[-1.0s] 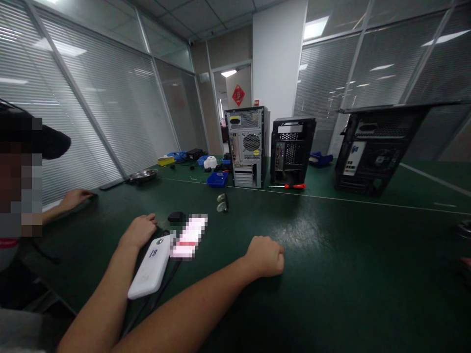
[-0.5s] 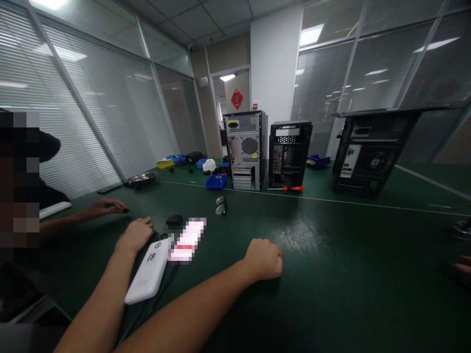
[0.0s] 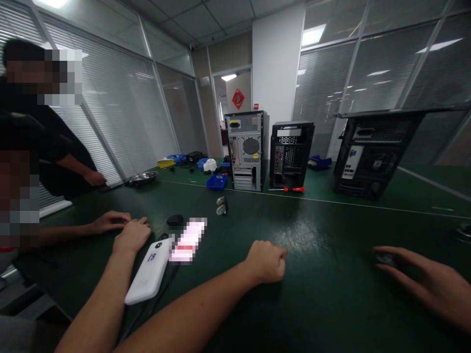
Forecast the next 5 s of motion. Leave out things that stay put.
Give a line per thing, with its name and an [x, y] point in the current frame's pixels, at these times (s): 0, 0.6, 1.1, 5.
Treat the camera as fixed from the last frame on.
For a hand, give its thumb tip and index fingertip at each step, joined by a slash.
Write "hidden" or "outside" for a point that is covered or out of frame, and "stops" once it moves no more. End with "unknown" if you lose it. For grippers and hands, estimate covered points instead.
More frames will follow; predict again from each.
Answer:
small round dark metal part: [386, 259] [314, 274] hidden hidden
left hand: [283, 261]/[281, 263] [313, 279]/[305, 271] [309, 275]/[310, 268] [293, 262]/[284, 265]
right hand: [381, 272]/[369, 252] [321, 288]/[310, 263] [332, 284]/[322, 261] unknown

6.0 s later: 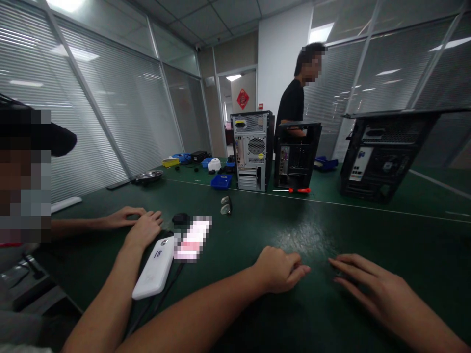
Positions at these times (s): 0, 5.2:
left hand: [308, 272]/[297, 269] [307, 274]/[293, 278]

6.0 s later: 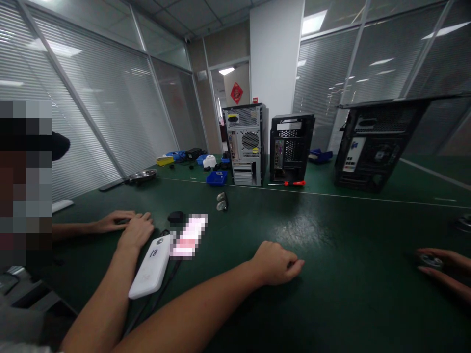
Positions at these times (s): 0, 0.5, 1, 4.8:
small round dark metal part: hidden [309, 265] [335, 259] hidden
left hand: [302, 265]/[288, 269] [304, 265]/[299, 256] [298, 261]/[299, 255] [292, 256]/[285, 259]

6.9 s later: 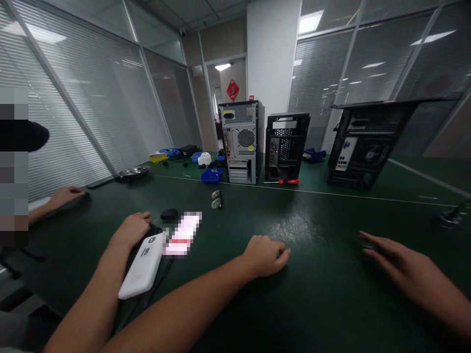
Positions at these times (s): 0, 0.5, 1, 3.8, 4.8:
small round dark metal part: hidden [307, 264] [332, 262] [433, 259] [435, 261]
left hand: [291, 253]/[282, 257] [300, 267]/[293, 263] [300, 266]/[292, 268] [289, 248]/[279, 259] [289, 248]/[279, 258]

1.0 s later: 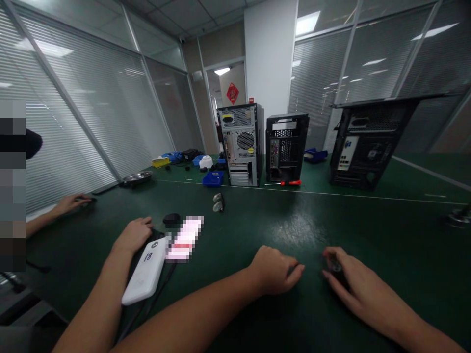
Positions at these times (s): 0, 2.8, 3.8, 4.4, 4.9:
small round dark metal part: [335, 266] [442, 261] [445, 263] [394, 261] [346, 260]
left hand: [303, 270]/[294, 272] [291, 251]/[281, 263] [290, 252]/[281, 262] [291, 251]/[281, 262] [301, 262]/[293, 262]
right hand: [327, 275]/[325, 257] [450, 262]/[451, 252] [452, 254]/[455, 257] unknown

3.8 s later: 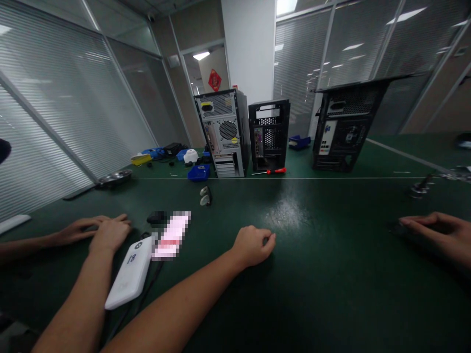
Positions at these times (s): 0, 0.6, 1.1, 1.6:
small round dark metal part: [404, 229] [364, 234] [323, 238] [302, 251]
left hand: [274, 237]/[266, 248] [274, 236]/[266, 248] [283, 245]/[277, 246] [287, 253]/[283, 249]

